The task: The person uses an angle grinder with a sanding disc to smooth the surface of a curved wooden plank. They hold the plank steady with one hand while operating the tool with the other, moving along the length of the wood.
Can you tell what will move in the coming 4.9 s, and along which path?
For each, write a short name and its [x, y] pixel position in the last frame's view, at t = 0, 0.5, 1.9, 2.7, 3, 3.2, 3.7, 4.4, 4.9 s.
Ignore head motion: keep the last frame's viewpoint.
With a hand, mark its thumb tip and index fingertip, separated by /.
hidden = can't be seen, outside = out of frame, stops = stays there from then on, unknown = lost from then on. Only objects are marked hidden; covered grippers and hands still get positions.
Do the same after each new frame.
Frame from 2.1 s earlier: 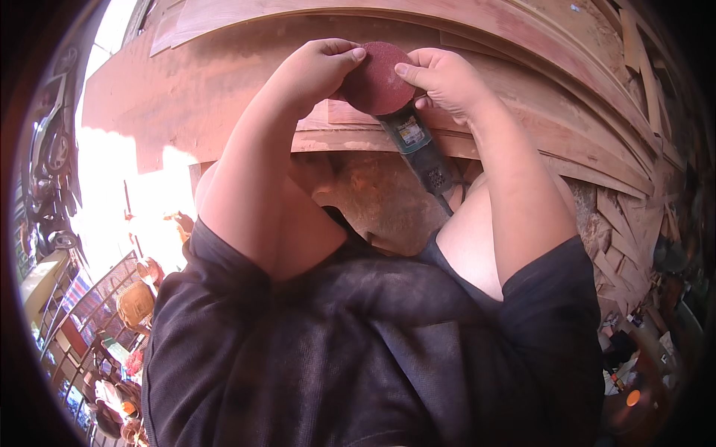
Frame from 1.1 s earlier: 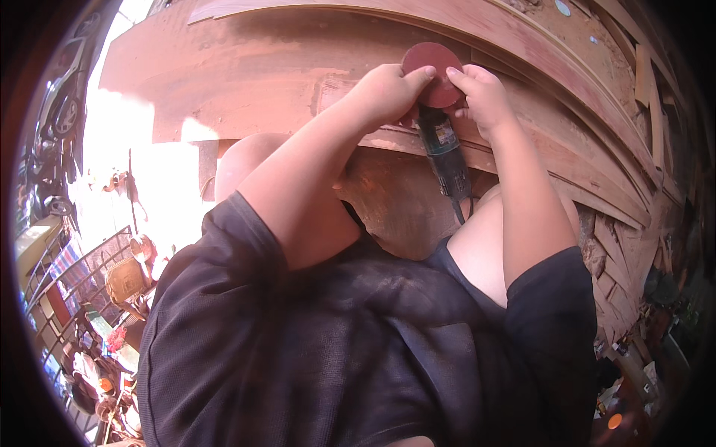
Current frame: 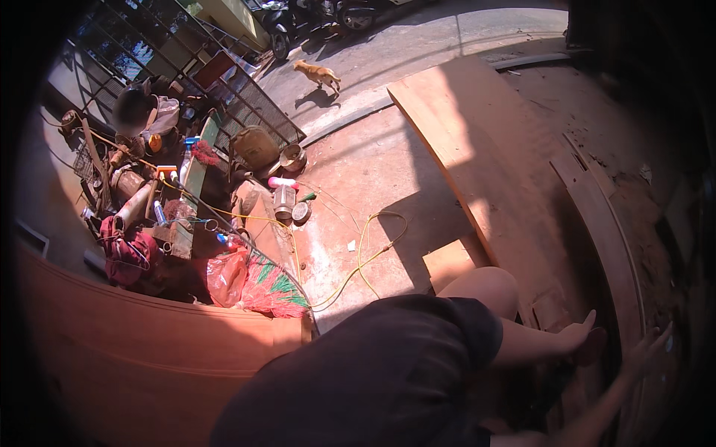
teal angle grinder with orange pad: hidden hidden [529, 446] [528, 414] [530, 411] [528, 409] [538, 427] [550, 422] [546, 393]
dark red sanding disc: [592, 345] hidden [591, 416] hidden hidden hidden hidden hidden hidden
left hand: [593, 310]/[585, 337] [591, 311]/[587, 333] [628, 402]/[625, 381] [603, 339]/[597, 356] [600, 343]/[597, 368] [597, 345]/[599, 379] [546, 407]/[539, 418] [541, 428]/[534, 410] [571, 384]/[555, 383]
right hand: [612, 311]/[630, 306] [596, 309]/[617, 301] outside/[547, 436] [535, 420]/[541, 409] [510, 426]/[537, 423] [503, 432]/[534, 419] [556, 433]/[556, 418] [571, 408]/[567, 407] [560, 370]/[551, 379]

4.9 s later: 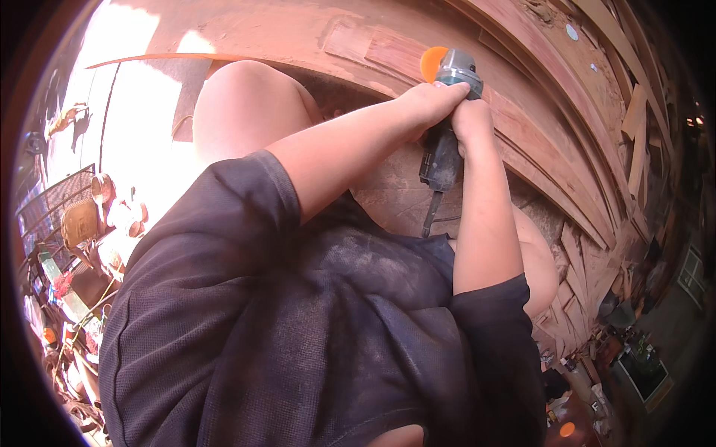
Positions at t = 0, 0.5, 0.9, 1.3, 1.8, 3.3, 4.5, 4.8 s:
teal angle grinder with orange pad: [450, 117] [464, 127] [475, 131] [431, 95] [485, 130] [527, 170] [539, 179] [536, 177]
long reddish wooden plank: [520, 129] [520, 129] [520, 129] [520, 129] [520, 129] [548, 135] [515, 113] [493, 103]
left hand: [467, 86]/[450, 100] [483, 104]/[468, 120] [505, 108]/[478, 121] [436, 61]/[428, 85] [513, 108]/[488, 116] [412, 5]/outside [468, 46]/[462, 52] outside
right hand: [439, 83]/[443, 101] [456, 102]/[455, 110] [473, 99]/[468, 110] [415, 72]/[427, 80] [483, 98]/[475, 108] [535, 156]/[531, 151] [558, 168]/[550, 158] [556, 164]/[546, 154]

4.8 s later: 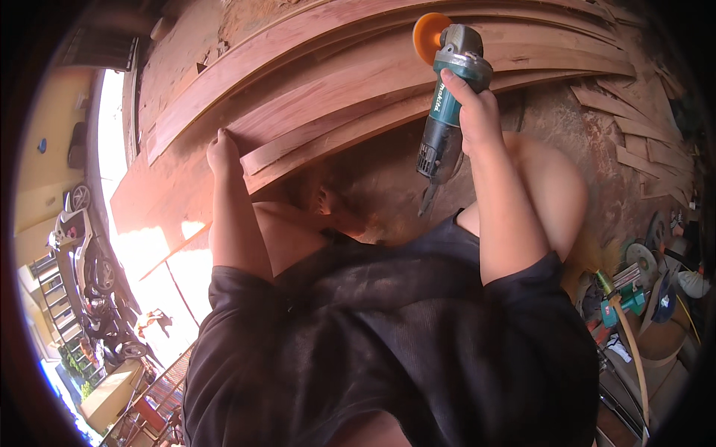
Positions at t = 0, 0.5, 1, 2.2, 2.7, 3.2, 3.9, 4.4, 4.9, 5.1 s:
teal angle grinder with orange pad: [451, 98] [426, 108] [447, 100] [433, 99] [433, 97] [444, 101] [451, 99] [424, 114] [327, 148] [347, 140]
long reddish wooden plank: [408, 74] [469, 75] [475, 67] [450, 53] [399, 76] [469, 63] [426, 73] [381, 90] stops
left hand: [225, 124]/[224, 131] [321, 143]/[299, 106] [282, 146]/[259, 111] [237, 144]/[218, 156] [212, 176]/[202, 192] [315, 104]/[293, 121] [329, 143]/[302, 105] [372, 132]/[339, 118] [298, 126]/[322, 138] [320, 117]/[342, 128]
right hand: [445, 72]/[442, 72] [406, 92]/[410, 85] [428, 80]/[429, 79] [415, 81]/[417, 77] [419, 78]/[419, 75] [433, 83]/[433, 77] [449, 75]/[446, 66] [397, 95]/[410, 100] [308, 138]/[324, 132] [325, 130]/[338, 123]

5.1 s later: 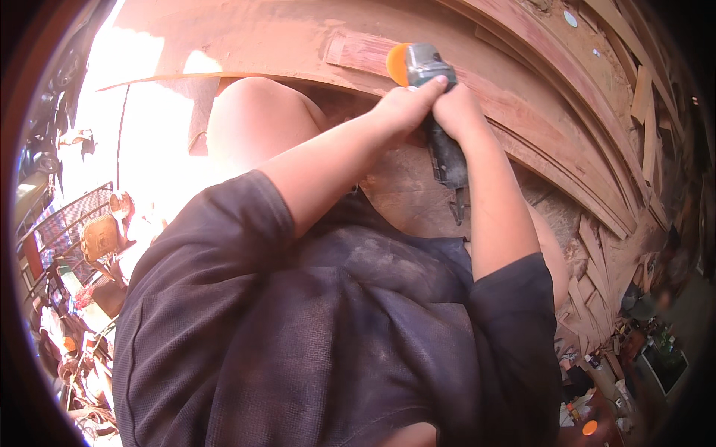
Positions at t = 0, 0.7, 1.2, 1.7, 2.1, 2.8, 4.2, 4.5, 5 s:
teal angle grinder with orange pad: [434, 112] [414, 93] [501, 136] [398, 93] [487, 141] [450, 135] [510, 152] [469, 114] [527, 156]
left hand: [445, 78]/[435, 97] [415, 52]/[413, 79] [523, 112]/[504, 124] [391, 55]/[396, 84] [509, 116]/[488, 128] [459, 105]/[450, 128] [535, 130]/[510, 144] [484, 83]/[470, 105] [550, 136]/[524, 146]
right hand: [424, 85]/[432, 88] [397, 69]/[415, 78] [499, 107]/[493, 115] [377, 72]/[398, 78] [481, 106]/[476, 113] [438, 110]/[450, 116] [509, 126]/[506, 135] [462, 94]/[467, 98] [525, 130]/[516, 134]

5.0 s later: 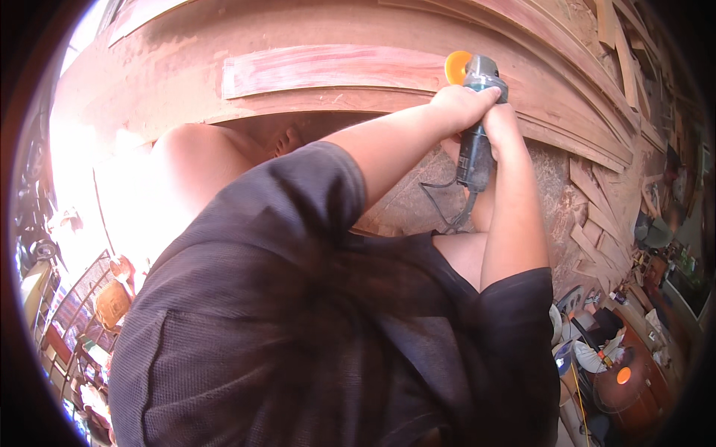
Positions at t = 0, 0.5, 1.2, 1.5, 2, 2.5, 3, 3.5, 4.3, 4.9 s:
teal angle grinder with orange pad: [479, 121] [372, 94] [436, 129] [407, 125] [484, 140] [416, 122] [470, 139] [368, 108] [361, 92] [474, 120]
left hand: [498, 91]/[474, 109] [364, 64]/[364, 79] [446, 98]/[437, 120] [409, 97]/[407, 116] [502, 115]/[481, 131] [416, 94]/[414, 110] [493, 113]/[468, 132] [366, 76]/[372, 105] [344, 55]/[354, 81] [491, 89]/[464, 108]
right hand: [470, 91]/[462, 97] [358, 74]/[372, 75] [427, 104]/[435, 108] [401, 109]/[413, 110] [477, 111]/[471, 117] [408, 102]/[420, 105] [463, 109]/[460, 118] [358, 91]/[380, 88] [335, 71]/[359, 73] [460, 88]/[461, 101]

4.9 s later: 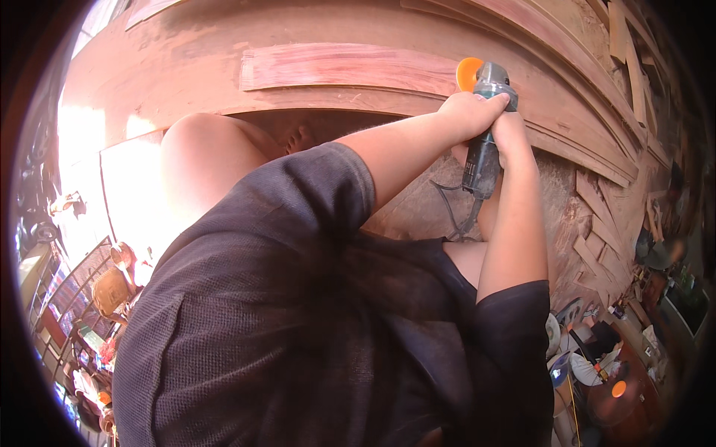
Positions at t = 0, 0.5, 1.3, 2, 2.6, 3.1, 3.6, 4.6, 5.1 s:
teal angle grinder with orange pad: [487, 127] [349, 91] [454, 134] [484, 150] [533, 173] [472, 138] [364, 117] [342, 116] [467, 143]
long reddish wooden plank: [470, 80] [470, 80] [470, 80] [470, 80] [497, 93] [409, 78] [406, 117] stops
left hand: [505, 97]/[477, 115] [332, 57]/[349, 78] [466, 104]/[448, 127] [502, 124]/[474, 139] [377, 83]/[391, 54] [268, 74]/[265, 34] [358, 77]/[367, 102] [332, 79]/[341, 101] [490, 117]/[466, 134]
right hand: [475, 95]/[473, 108] [334, 72]/[354, 72] [444, 106]/[446, 113] [483, 122]/[480, 129] [556, 149]/[541, 145] [469, 108]/[469, 116] [346, 95]/[367, 95] [330, 99]/[353, 96] [463, 114]/[462, 119]

